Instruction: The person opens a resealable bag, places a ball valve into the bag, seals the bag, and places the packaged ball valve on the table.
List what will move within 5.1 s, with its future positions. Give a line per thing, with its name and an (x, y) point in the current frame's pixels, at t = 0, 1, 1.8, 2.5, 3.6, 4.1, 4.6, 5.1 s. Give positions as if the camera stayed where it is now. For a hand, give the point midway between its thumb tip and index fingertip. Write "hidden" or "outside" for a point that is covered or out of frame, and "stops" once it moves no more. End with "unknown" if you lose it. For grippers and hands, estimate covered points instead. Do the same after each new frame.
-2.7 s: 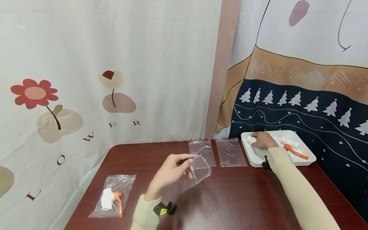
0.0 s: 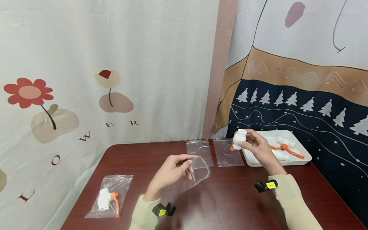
white ball valve with orange handle: (239, 140) (230, 143) (221, 151) (212, 159) (204, 169) stops
clear resealable plastic bag: (186, 178) (187, 179) (189, 180) (190, 180) (192, 181) (192, 181) (194, 181) (196, 180)
right hand: (234, 137) (228, 139) (218, 150) (207, 157) (198, 172) stops

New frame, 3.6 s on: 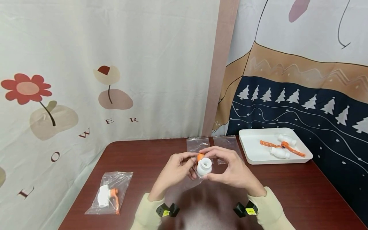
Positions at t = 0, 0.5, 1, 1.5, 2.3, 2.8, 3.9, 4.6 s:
white ball valve with orange handle: (204, 167) (204, 167) (203, 168) (204, 168) (201, 173) (199, 171) (209, 173) (201, 171)
clear resealable plastic bag: (191, 179) (192, 179) (194, 178) (196, 177) (198, 177) (196, 177) (205, 176) (204, 173)
left hand: (194, 159) (195, 159) (194, 158) (194, 158) (191, 157) (190, 154) (190, 168) (187, 166)
right hand: (198, 170) (198, 169) (197, 170) (198, 170) (200, 166) (196, 174) (209, 165) (212, 161)

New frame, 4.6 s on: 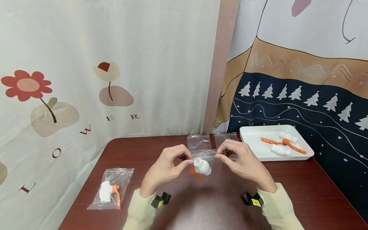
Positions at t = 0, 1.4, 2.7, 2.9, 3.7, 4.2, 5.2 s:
white ball valve with orange handle: (201, 167) (201, 164) (202, 163) (205, 167) (206, 173) stops
left hand: (187, 162) (185, 155) (190, 154) (192, 155) (197, 160) stops
right hand: (212, 158) (213, 155) (214, 152) (209, 152) (199, 161) stops

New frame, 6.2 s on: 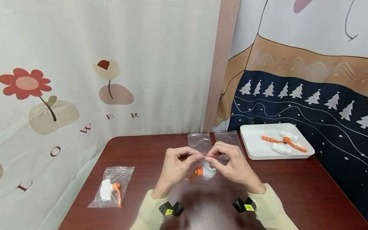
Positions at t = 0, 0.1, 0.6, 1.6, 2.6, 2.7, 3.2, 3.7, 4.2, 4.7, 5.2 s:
white ball valve with orange handle: (207, 171) (206, 169) (205, 168) (201, 165) (206, 173) (207, 173) (205, 171) (204, 171) (202, 168) (198, 165) (196, 164)
clear resealable plastic bag: (203, 169) (202, 169) (201, 168) (199, 166) (202, 170) (202, 170) (201, 169) (200, 169) (197, 166) (195, 164) (193, 164)
left hand: (197, 156) (195, 155) (193, 154) (187, 150) (201, 156) (201, 155) (199, 155) (198, 154) (191, 151) (185, 148) (182, 146)

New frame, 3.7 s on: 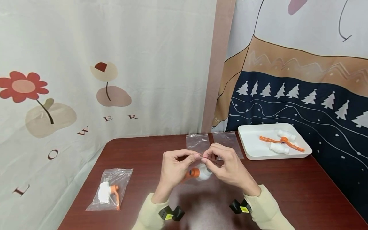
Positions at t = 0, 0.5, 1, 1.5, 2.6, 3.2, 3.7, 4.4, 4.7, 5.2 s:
white ball valve with orange handle: (202, 172) (199, 169) (196, 166) (194, 165) (200, 168) (206, 167) (207, 166) (202, 163) (194, 161) (180, 163)
clear resealable plastic bag: (198, 170) (195, 167) (193, 165) (191, 165) (194, 166) (197, 166) (198, 166) (195, 163) (188, 162) (174, 166)
left hand: (196, 155) (189, 152) (183, 149) (179, 147) (183, 147) (195, 161) (196, 165) (191, 161) (184, 160) (170, 162)
right hand: (198, 161) (200, 160) (202, 160) (203, 160) (202, 158) (205, 153) (206, 151) (206, 150) (211, 149) (227, 147)

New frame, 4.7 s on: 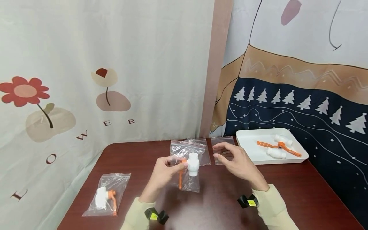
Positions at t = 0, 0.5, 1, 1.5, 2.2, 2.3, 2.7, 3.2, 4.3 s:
white ball valve with orange handle: (192, 165) (178, 168) (168, 172) (161, 177) (156, 189) (155, 190) (153, 191) (151, 190) (149, 188)
clear resealable plastic bag: (186, 166) (172, 170) (162, 174) (155, 180) (150, 192) (149, 193) (147, 194) (145, 194) (140, 192)
left hand: (182, 164) (168, 166) (157, 169) (150, 176) (145, 189) (145, 190) (142, 191) (137, 191) (147, 171)
right hand: (208, 153) (225, 152) (239, 155) (242, 160) stops

